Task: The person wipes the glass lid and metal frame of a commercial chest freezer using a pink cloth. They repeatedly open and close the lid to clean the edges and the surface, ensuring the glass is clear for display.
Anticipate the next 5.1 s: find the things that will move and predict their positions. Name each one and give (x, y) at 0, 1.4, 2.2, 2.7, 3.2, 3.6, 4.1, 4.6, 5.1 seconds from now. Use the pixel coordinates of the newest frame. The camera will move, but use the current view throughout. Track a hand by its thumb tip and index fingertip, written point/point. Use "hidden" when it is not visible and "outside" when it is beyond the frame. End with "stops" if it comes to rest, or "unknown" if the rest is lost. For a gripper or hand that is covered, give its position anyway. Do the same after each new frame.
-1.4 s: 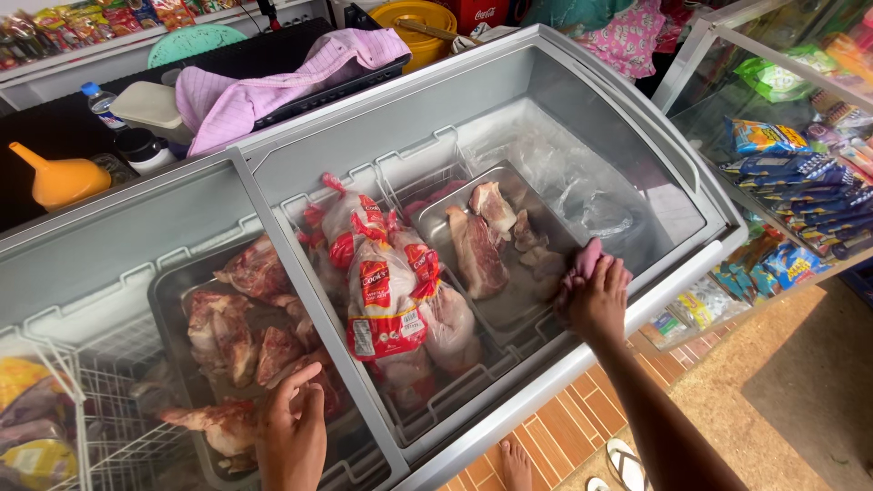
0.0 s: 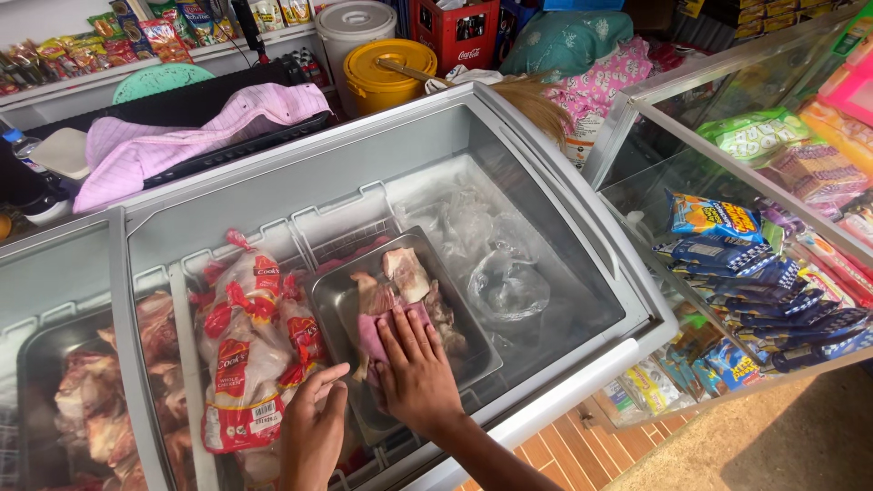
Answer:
small pink cloth: (386, 331) (320, 277) (131, 300) (98, 323) (170, 195) (151, 191) (90, 188) (240, 166) (215, 278)
left hand: (340, 384)/(343, 368) (125, 437)/(139, 414) (14, 410)/(42, 393) outside/(4, 381) outside (34, 294)/(50, 277) (25, 307)/(33, 294) (18, 299)/(31, 285) (20, 326)/(35, 307)
right hand: (385, 359)/(389, 317) (317, 307)/(329, 265) (136, 332)/(139, 291) (89, 348)/(108, 305) (166, 207)/(174, 182) (143, 203)/(150, 173) (97, 198)/(95, 177) (233, 170)/(248, 153) (204, 306)/(220, 268)

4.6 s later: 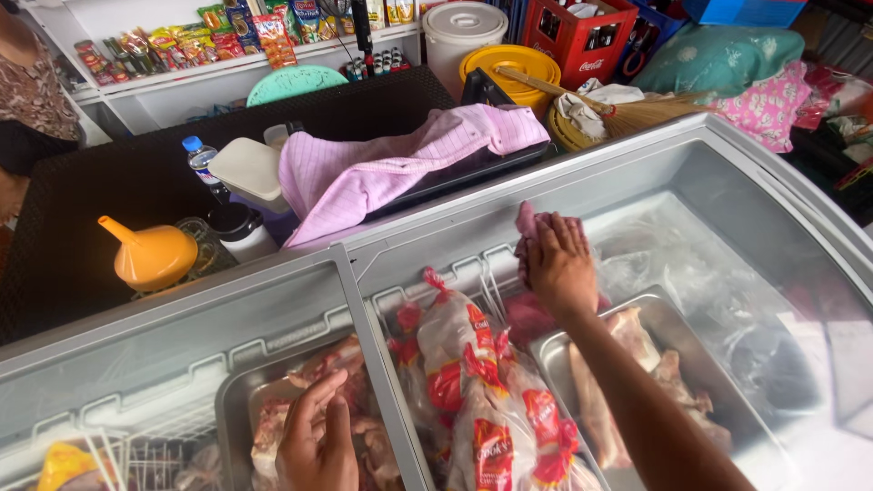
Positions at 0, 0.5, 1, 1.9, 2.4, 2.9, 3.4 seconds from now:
small pink cloth: (537, 235) (578, 398) (658, 441) outside outside (840, 339) (853, 312)
left hand: (335, 400)/(339, 378) (409, 469)/(414, 439) outside outside (809, 486)/(787, 457) (799, 489)/(774, 463) outside/(776, 474)
right hand: (535, 241)/(544, 218) (572, 435)/(578, 383) outside/(651, 432) outside (871, 359)/outside (843, 355)/(839, 313) (852, 325)/(850, 291)

